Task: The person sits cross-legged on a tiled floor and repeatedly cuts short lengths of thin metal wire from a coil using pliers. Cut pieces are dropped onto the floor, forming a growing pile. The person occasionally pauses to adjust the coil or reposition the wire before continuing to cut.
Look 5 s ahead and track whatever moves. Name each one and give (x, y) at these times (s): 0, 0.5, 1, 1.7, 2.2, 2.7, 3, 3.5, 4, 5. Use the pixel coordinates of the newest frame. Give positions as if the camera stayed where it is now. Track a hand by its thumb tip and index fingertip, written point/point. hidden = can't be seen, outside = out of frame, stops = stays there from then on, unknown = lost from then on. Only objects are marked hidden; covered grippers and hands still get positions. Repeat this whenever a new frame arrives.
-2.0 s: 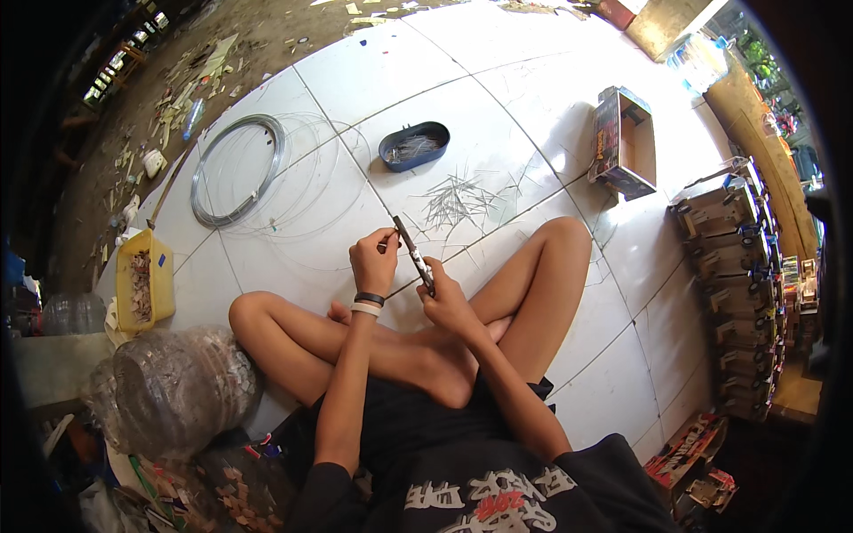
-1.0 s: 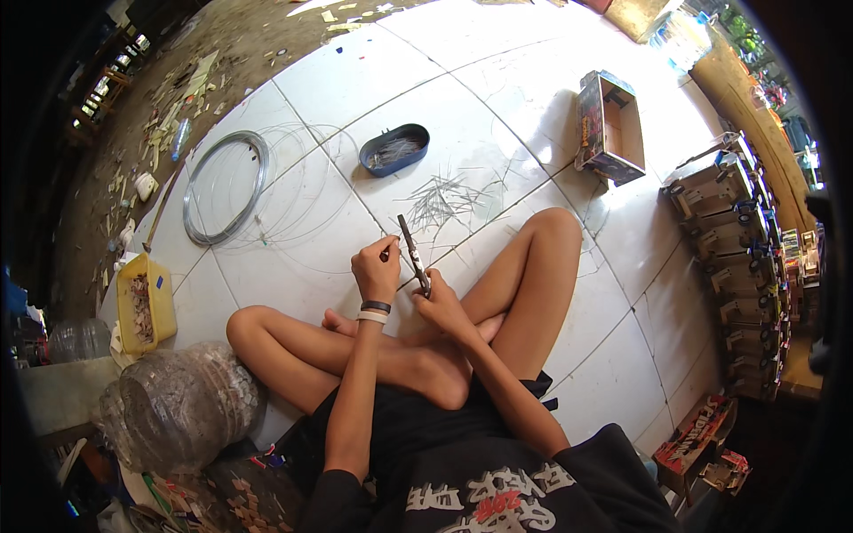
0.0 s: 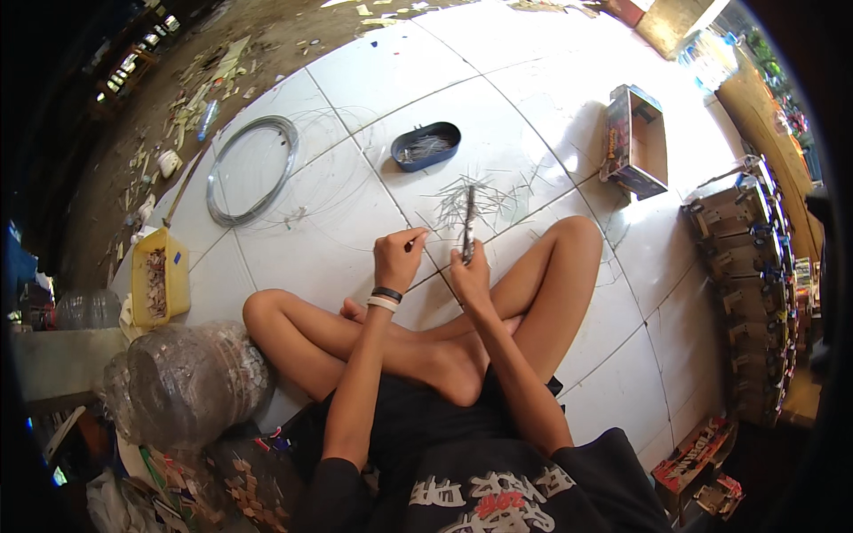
metal cutting pliers: (468, 227) (444, 241) (446, 248) (440, 247) (429, 251) (430, 253) (428, 256) (431, 256) (439, 243) (448, 235)
right hand: (449, 253)/(460, 240) (435, 273)/(443, 249) (439, 283)/(447, 271) (433, 278)/(441, 259) (424, 282)/(433, 259) (424, 285)/(435, 253) (424, 290)/(430, 264) (424, 291)/(432, 280) (432, 275)/(441, 257) (440, 265)/(449, 242)

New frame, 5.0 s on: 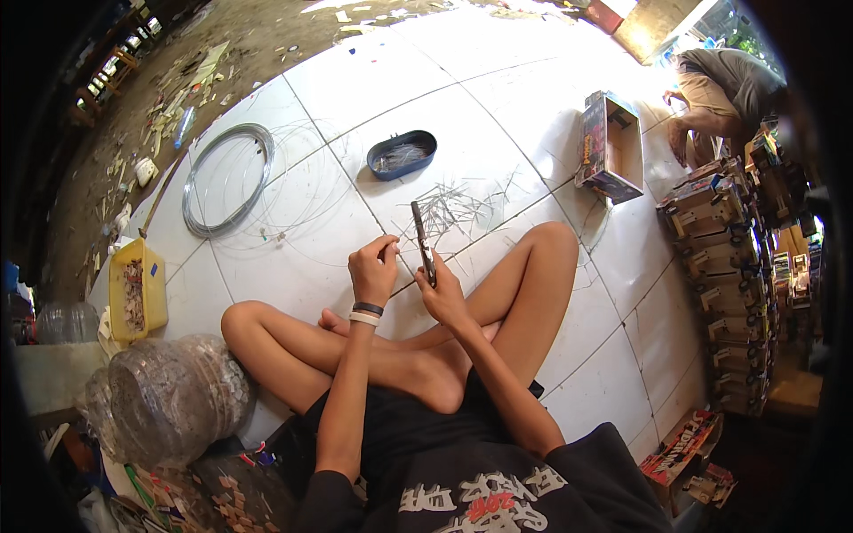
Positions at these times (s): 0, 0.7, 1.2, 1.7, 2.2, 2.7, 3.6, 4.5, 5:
metal cutting pliers: (424, 244) (412, 260) (411, 260) (415, 249) (419, 242) (414, 258) (409, 259) stops
right hand: (417, 273)/(425, 250) (409, 293)/(419, 265) (410, 293)/(417, 288) (408, 277)/(417, 264) (410, 271)/(420, 251) (413, 291)/(418, 269) (406, 290)/(414, 266) (405, 295)/(420, 264) (403, 301)/(414, 278)

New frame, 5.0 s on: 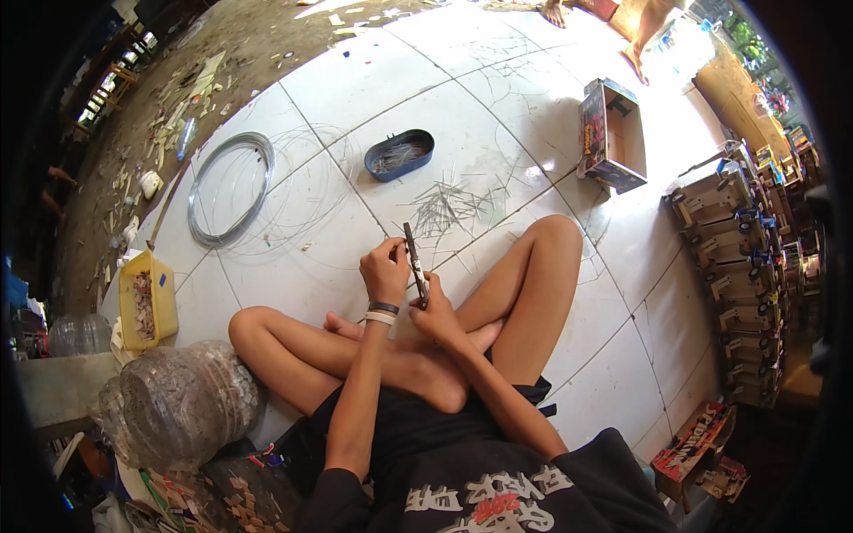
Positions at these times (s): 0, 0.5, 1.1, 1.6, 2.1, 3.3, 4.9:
metal cutting pliers: (416, 264) (428, 248) (417, 252) (428, 250) (424, 254) (419, 258) (420, 249)
right hand: (407, 301)/(418, 277) (418, 279)/(431, 259) (421, 284)/(428, 256) (424, 282)/(433, 252) (421, 287)/(429, 276) (418, 289)/(423, 265) (420, 280)/(427, 259)

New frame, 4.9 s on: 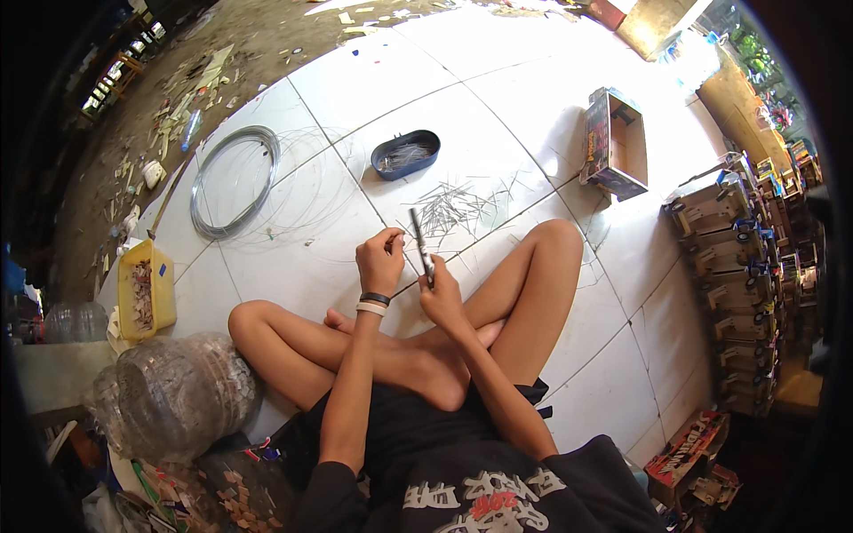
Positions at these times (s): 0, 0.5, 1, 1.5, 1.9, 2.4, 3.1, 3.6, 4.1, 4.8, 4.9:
metal cutting pliers: (422, 248) (434, 243) (431, 247) (429, 247) (443, 237) (415, 250) (425, 252) (430, 250) (428, 247) (413, 251) (425, 246)

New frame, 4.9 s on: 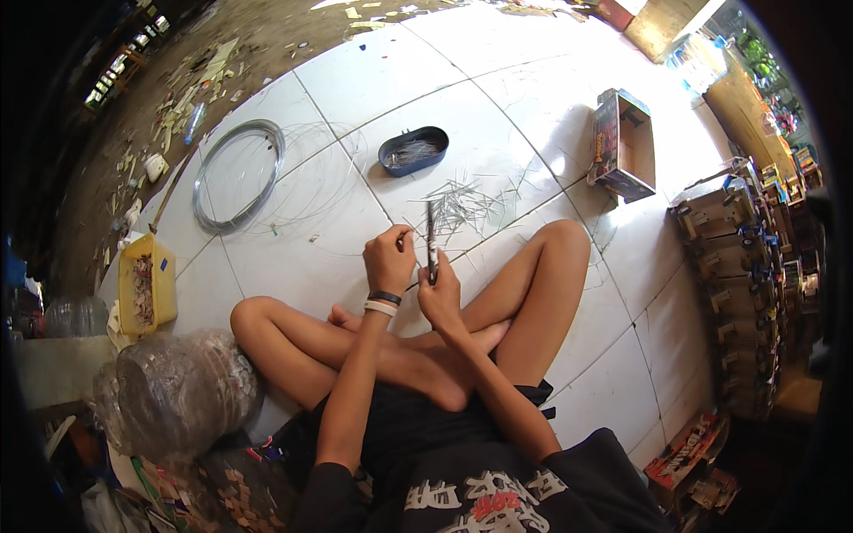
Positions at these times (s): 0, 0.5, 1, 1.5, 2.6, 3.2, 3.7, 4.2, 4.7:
right hand: (421, 271)/(431, 253) (425, 284)/(429, 261) (430, 273)/(440, 261) (416, 278)/(426, 258) (429, 281)/(436, 261) (429, 252)/(440, 242) (415, 278)/(426, 257) (420, 270)/(431, 243) (418, 279)/(430, 254)

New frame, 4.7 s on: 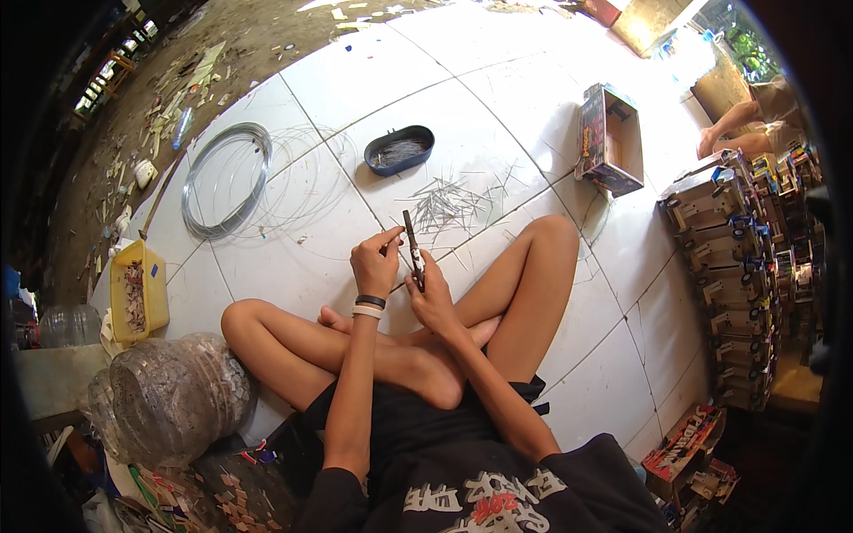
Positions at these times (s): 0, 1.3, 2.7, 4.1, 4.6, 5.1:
metal cutting pliers: (414, 251) (434, 235) (434, 239) (436, 228) (430, 244) (430, 242)
right hand: (407, 278)/(418, 253) (421, 258)/(436, 236) (425, 269)/(437, 252) (425, 253)/(444, 223) (422, 272)/(433, 243) (420, 274)/(430, 274)

